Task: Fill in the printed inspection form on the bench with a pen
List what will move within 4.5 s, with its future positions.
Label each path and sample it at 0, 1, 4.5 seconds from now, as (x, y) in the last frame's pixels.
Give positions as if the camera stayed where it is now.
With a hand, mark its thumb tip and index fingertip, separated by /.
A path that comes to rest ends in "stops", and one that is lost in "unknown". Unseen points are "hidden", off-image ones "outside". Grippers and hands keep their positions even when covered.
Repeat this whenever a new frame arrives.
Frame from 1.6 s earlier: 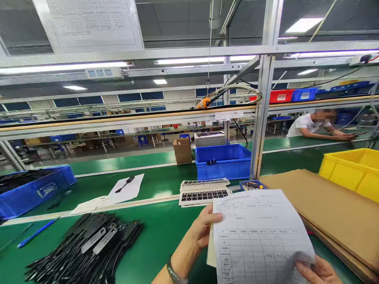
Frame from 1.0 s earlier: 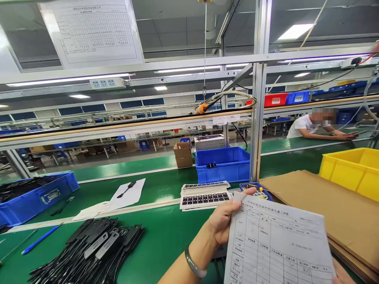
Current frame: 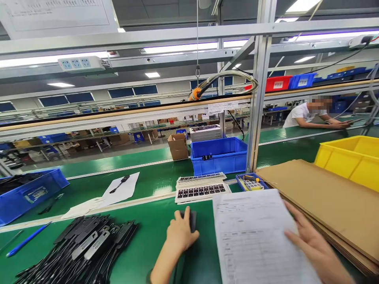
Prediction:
printed inspection form sheets: (261, 241) (214, 244) (219, 241)
clear pen with black grip: hidden (244, 176) (227, 226)
black device with two cables: (191, 222) (154, 242) (154, 242)
left hand: (192, 232)/(186, 209) outside/(220, 275) (254, 283)/outside
right hand: (283, 227)/(281, 204) (245, 184)/(249, 187) (215, 235)/(221, 239)

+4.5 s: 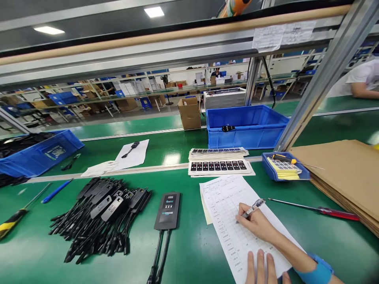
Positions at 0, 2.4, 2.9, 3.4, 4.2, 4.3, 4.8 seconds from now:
clear pen with black grip: (251, 210) (259, 204) stops
right hand: (236, 216)/(243, 221) (244, 208)/(252, 214) stops

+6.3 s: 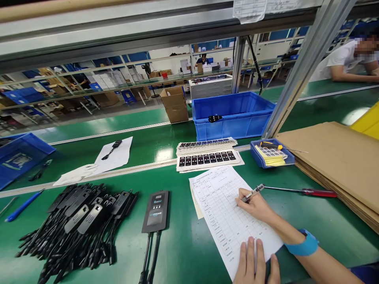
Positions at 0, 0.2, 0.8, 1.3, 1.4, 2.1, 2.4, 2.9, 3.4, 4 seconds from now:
clear pen with black grip: (250, 195) (251, 194) (250, 194) (250, 195) (250, 195) (252, 193) (252, 194) (252, 194) (256, 189) (253, 191)

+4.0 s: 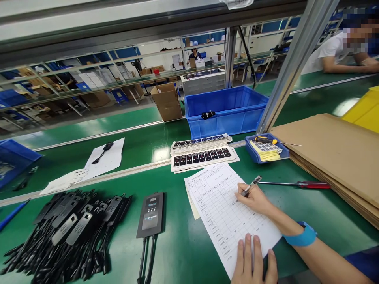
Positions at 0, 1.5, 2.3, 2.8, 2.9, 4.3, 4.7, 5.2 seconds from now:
clear pen with black grip: (249, 188) (251, 186) (251, 185) (267, 177) (271, 178) (244, 204) stops
right hand: (236, 194)/(246, 197) (237, 192)/(248, 195) (237, 192)/(249, 195) (246, 173)/(249, 180) (248, 172)/(249, 176) (228, 209)/(237, 213) stops

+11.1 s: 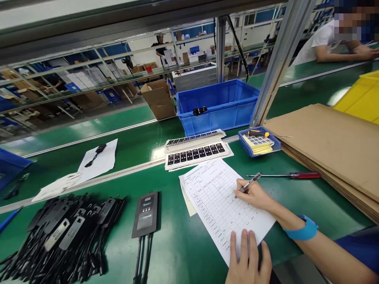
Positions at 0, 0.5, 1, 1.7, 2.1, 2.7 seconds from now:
printed inspection form sheets: (224, 204) (224, 204) (224, 204) (224, 204) (224, 204) (232, 212)
clear pen with black grip: (248, 185) (248, 184) (250, 184) (251, 183) (255, 177) (268, 165)
left hand: (263, 254)/(265, 243) (265, 255)/(264, 244) (264, 254)/(264, 244) (266, 254)/(265, 244) (272, 262)/(265, 244) outside/(206, 263)
right hand: (234, 191)/(245, 193) (236, 191)/(246, 192) (235, 190)/(246, 192) (236, 189)/(247, 191) (238, 181)/(245, 186) (269, 168)/(273, 168)

